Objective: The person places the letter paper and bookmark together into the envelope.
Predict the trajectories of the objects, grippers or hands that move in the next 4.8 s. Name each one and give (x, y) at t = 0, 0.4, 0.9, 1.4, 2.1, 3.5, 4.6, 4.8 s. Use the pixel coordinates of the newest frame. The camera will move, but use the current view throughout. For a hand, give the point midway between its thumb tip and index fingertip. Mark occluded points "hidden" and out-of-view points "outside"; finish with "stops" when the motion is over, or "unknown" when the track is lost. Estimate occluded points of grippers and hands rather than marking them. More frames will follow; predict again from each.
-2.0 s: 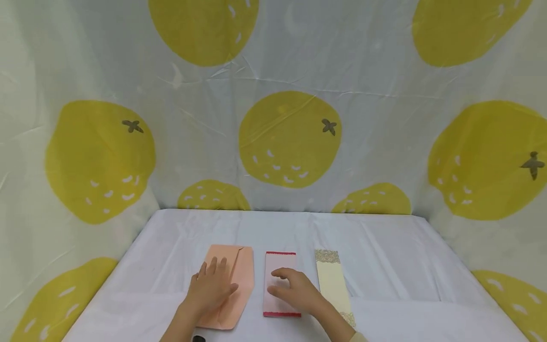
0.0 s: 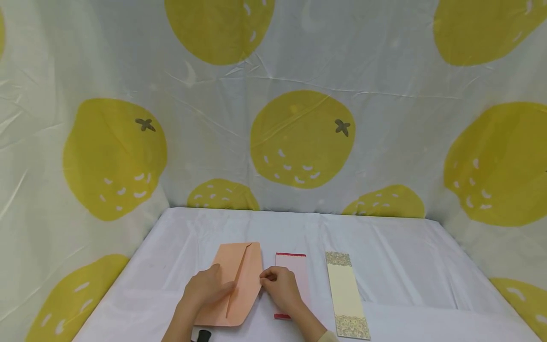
left hand: (230, 279) (232, 277) (243, 276) stops
right hand: (265, 282) (265, 284) (267, 284) (269, 284) (269, 285) (300, 272) (313, 286) (313, 286)

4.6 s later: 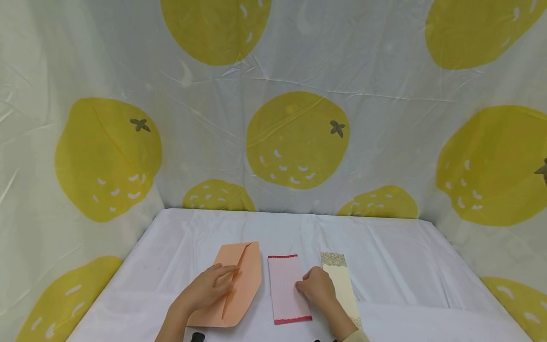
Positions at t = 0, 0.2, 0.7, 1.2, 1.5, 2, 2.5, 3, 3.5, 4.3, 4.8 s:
pink letter paper with red edges: (288, 288) (288, 288) (287, 287) (289, 286) (289, 284) (289, 281) (286, 278) (269, 276) (260, 279) (252, 282) (247, 283)
right hand: (308, 287) (308, 286) (311, 286) (311, 282) (310, 280) (309, 276) (307, 271) (291, 271) (281, 274) (273, 277) (266, 278)

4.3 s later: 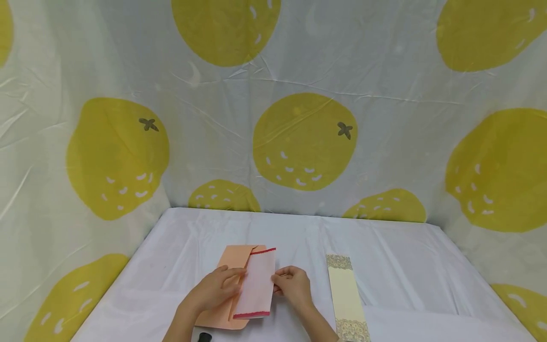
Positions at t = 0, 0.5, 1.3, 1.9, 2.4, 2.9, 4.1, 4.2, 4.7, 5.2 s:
pink letter paper with red edges: (257, 283) (253, 284) (249, 284) (248, 285) (245, 285) stops
right hand: (278, 279) (271, 279) (264, 280) (261, 281) (256, 282) (251, 282) (253, 282) (257, 281) (276, 281) (301, 285)

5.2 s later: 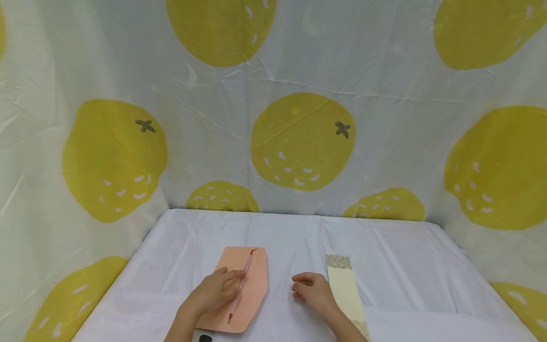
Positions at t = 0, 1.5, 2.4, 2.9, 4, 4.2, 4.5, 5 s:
right hand: (300, 285) (365, 289) (367, 293) stops

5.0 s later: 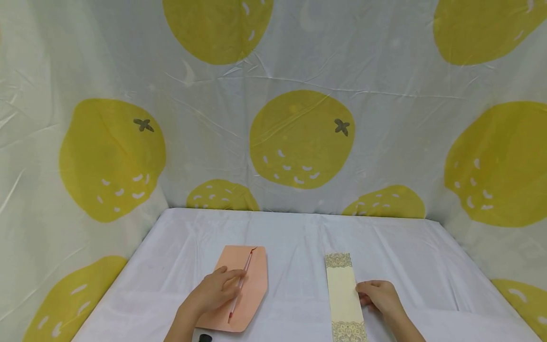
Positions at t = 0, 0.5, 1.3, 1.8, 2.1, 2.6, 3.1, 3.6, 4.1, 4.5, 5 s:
cream bookmark with patterned ends: (344, 295) (343, 295) (334, 294) (325, 291) (318, 290) (304, 289) (288, 290) (274, 289) (267, 288) (264, 288) (263, 285)
right hand: (363, 292) (362, 290) (352, 288) (342, 285) (334, 282) (320, 280) (304, 281) (290, 280) (284, 280) (282, 279) (282, 276)

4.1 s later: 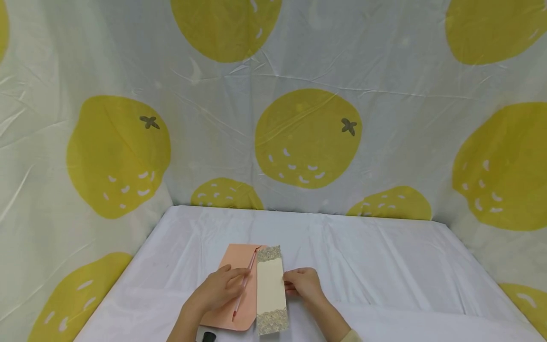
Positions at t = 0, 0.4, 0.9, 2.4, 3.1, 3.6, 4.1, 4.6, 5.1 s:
cream bookmark with patterned ends: (271, 288) (268, 287) (267, 285) (258, 285) (253, 285) (250, 285) stops
right hand: (288, 280) (286, 279) (287, 276) (276, 278) (267, 280) (261, 279) (258, 279) (256, 281) (253, 280)

